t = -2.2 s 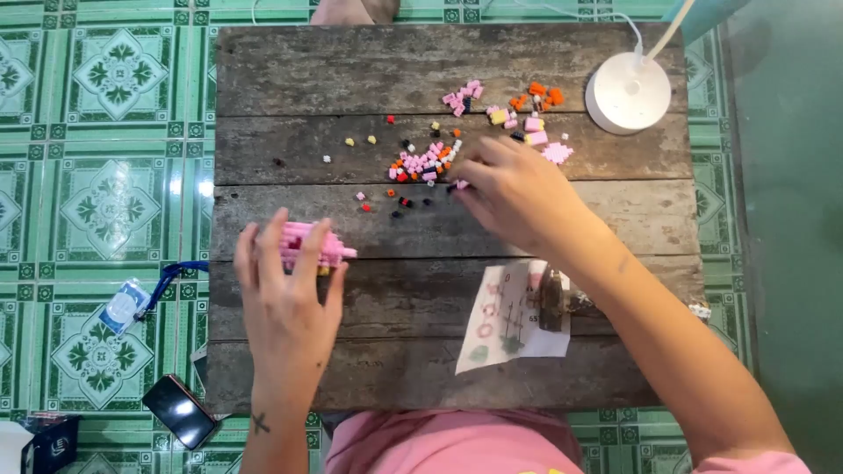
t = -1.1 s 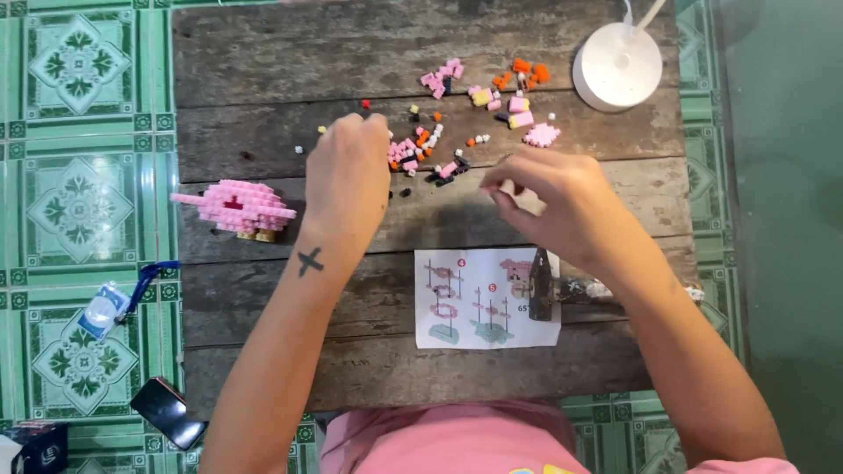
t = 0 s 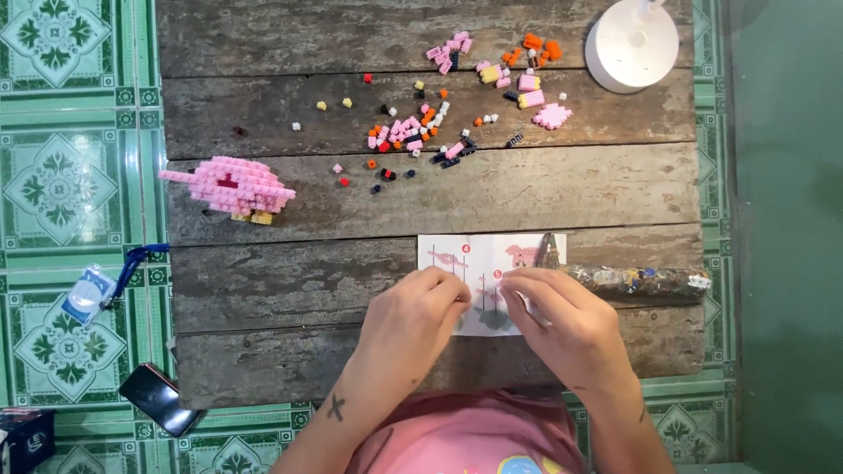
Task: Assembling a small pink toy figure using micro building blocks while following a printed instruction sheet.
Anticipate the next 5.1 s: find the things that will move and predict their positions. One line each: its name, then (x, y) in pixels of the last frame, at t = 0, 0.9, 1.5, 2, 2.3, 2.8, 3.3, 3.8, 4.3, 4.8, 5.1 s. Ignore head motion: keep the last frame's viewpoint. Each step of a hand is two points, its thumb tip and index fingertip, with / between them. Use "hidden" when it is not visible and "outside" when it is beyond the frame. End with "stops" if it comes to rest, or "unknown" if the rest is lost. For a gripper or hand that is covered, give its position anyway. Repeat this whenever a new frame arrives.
small pink brick assembly: hidden (438, 291) (432, 293) (431, 297) (431, 303) (444, 311) stops
left hand: (462, 305)/(462, 304) (438, 296)/(435, 296) (438, 295)/(437, 296) (438, 297)/(438, 296) (434, 302)/(438, 291) (362, 158)/(362, 135) (370, 154)/(377, 137) (381, 138)/(379, 136) (458, 277)/(462, 266) (455, 294)/(454, 281) (456, 295)/(457, 274)
right hand: (510, 290)/(506, 288) (470, 300)/(466, 299) (459, 301)/(462, 305) (458, 302)/(459, 303) (453, 308)/(456, 304) (409, 124)/(410, 121) (416, 125)/(425, 119) (503, 200)/(504, 193) (492, 283)/(486, 268) (466, 288)/(463, 282) (469, 291)/(465, 277)

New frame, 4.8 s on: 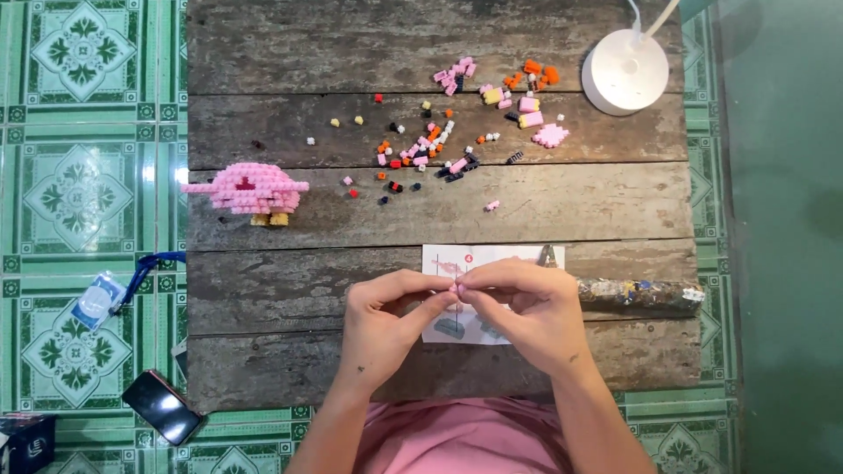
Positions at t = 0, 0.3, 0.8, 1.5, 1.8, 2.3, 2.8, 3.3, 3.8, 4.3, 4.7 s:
small pink brick piece: (456, 286) (456, 287) (456, 285) (454, 279) (451, 274) (454, 273) (456, 273) (466, 276) (490, 301) (479, 303) hidden
pink micro brick: (491, 205) (491, 205) (491, 205) (487, 201) (484, 240) hidden hidden hidden hidden hidden hidden
left hand: (455, 297)/(455, 285) (456, 298)/(457, 278) (453, 295)/(454, 280) (451, 284)/(458, 270) (446, 281)/(454, 266) (453, 281)/(455, 268) (452, 279)/(454, 268) (455, 284)/(455, 265) (453, 322)/(456, 314) stops
right hand: (466, 292)/(463, 286) (469, 295)/(464, 282) (468, 291)/(464, 278) (500, 209)/(490, 201) (485, 243)/(477, 237) (467, 280)/(459, 261) (465, 281)/(459, 264) (473, 284)/(472, 270) (490, 317)/(494, 304) (495, 315)/(492, 312) (466, 326)/(461, 312)

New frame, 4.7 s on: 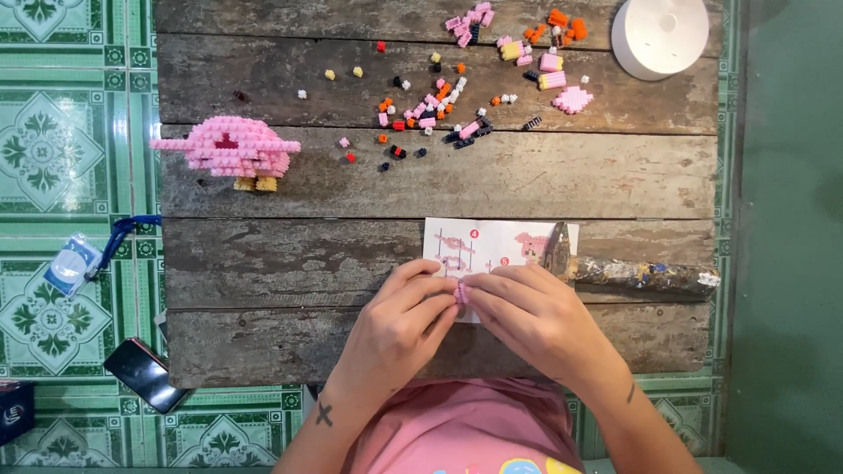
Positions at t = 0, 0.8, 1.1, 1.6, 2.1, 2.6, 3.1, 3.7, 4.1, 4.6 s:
small pink brick assembly: (461, 295) (458, 296) (459, 296) (464, 311) (458, 313) (457, 315) (462, 310) (468, 305) (479, 297) (477, 301)
tiny pink single-stud brick: (344, 141) (344, 141) (344, 141) (344, 141) (344, 141) (344, 141) (419, 163) (501, 187) stops
right hand: (472, 309)/(467, 293) (473, 312)/(464, 295) (472, 308)/(475, 300) (441, 89)/(446, 92) (420, 116)/(416, 111) (435, 88)/(427, 92) (378, 139)/(350, 145) (513, 200)/(503, 181) (564, 273)/(578, 273) (543, 320)/(541, 305)

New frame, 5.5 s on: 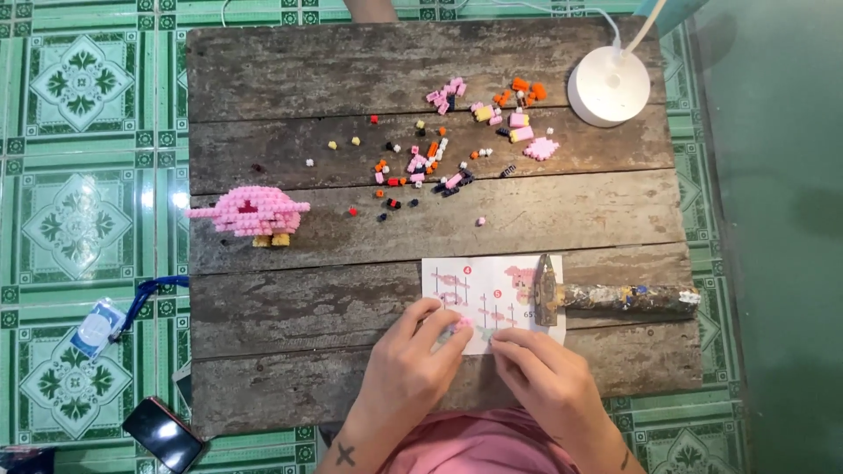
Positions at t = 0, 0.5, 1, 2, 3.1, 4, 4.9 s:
left hand: (456, 332)/(463, 331) (461, 337)/(463, 328) (462, 336)/(463, 328) (457, 335)/(462, 327) (460, 333)/(462, 328) (459, 332)/(460, 329) (442, 345)/(454, 333)
right hand: (498, 352)/(498, 347) (486, 338)/(484, 338) (483, 339)/(484, 337) (500, 248)/(478, 234) (484, 333)/(480, 330) (480, 338)/(474, 331) (473, 371)/(457, 334)

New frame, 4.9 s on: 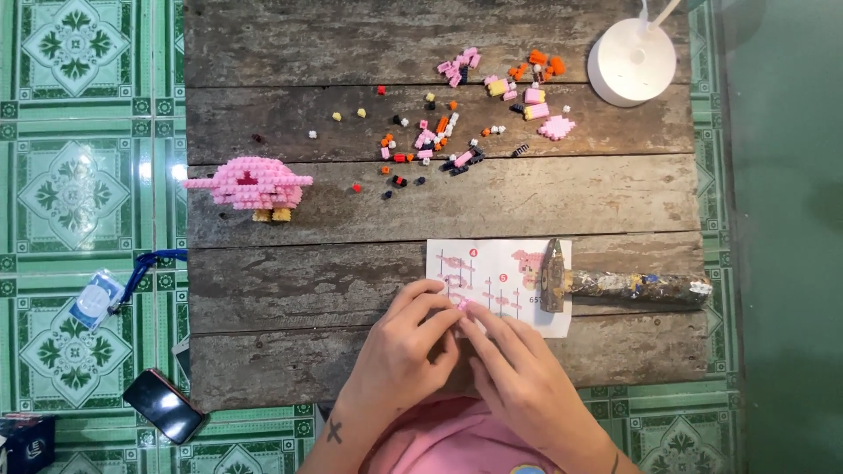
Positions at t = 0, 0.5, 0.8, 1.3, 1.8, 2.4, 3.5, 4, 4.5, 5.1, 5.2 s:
pink block pig figure: (254, 186) (254, 186) (254, 186) (271, 189) (468, 291) (474, 295) (475, 295) (483, 306) (477, 312) stops
small pink brick assembly: (462, 305) (463, 303) (464, 303) (466, 330) (579, 318) (517, 308) hidden hidden hidden hidden hidden
left hand: (447, 328)/(459, 316) (455, 319)/(451, 310) (379, 306)/(381, 304) (269, 219)/(255, 162) (442, 312)/(465, 270) (483, 334)/(454, 258) (468, 297)/(465, 281) (485, 325)/(477, 299) (492, 340)/(478, 292) (466, 315)/(478, 277) (473, 320)/(478, 280)
right hand: (477, 354)/(462, 317) (473, 338)/(469, 307) (462, 334)/(464, 307) (472, 344)/(467, 334) (578, 331)/(582, 330) (517, 322)/(520, 319) (499, 315)/(511, 276) (494, 326)/(500, 291) (497, 338)/(499, 302) (507, 324)/(502, 285) (505, 323)/(503, 285)

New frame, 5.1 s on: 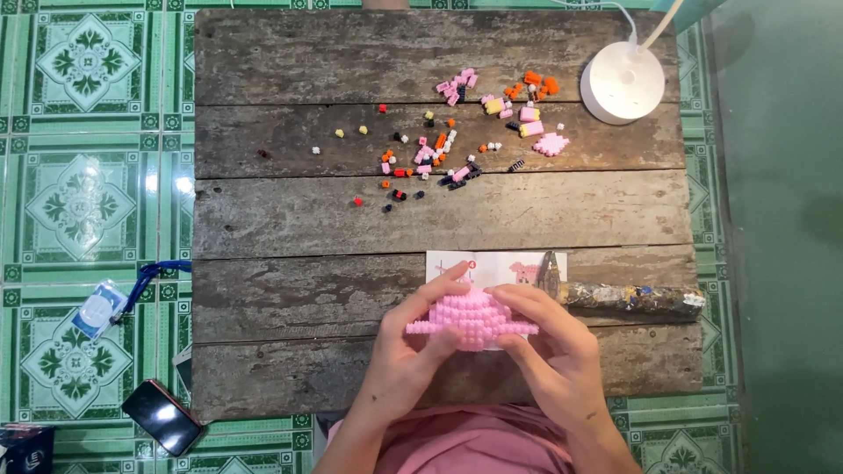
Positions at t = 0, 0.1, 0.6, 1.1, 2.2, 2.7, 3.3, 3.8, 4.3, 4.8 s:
pink block pig figure: (468, 320) (468, 319) (451, 330) (456, 330) (467, 333) (470, 333) (484, 335) (441, 306) (430, 299) (436, 301)
left hand: (459, 328)/(472, 291) (466, 333)/(472, 293) (476, 369)/(460, 308) (476, 376)/(468, 297) (484, 353)/(478, 326) (489, 352)/(483, 332) (495, 351)/(489, 336) (457, 325)/(434, 284) (439, 321)/(406, 264) (437, 322)/(409, 280)
right hand: (500, 337)/(496, 298) (498, 336)/(496, 298) (486, 363)/(487, 337) (485, 368)/(492, 333) (484, 369)/(501, 301) (496, 355)/(498, 318) (497, 362)/(500, 309) (528, 311)/(527, 283) (522, 318)/(521, 295) (491, 297)/(496, 279)

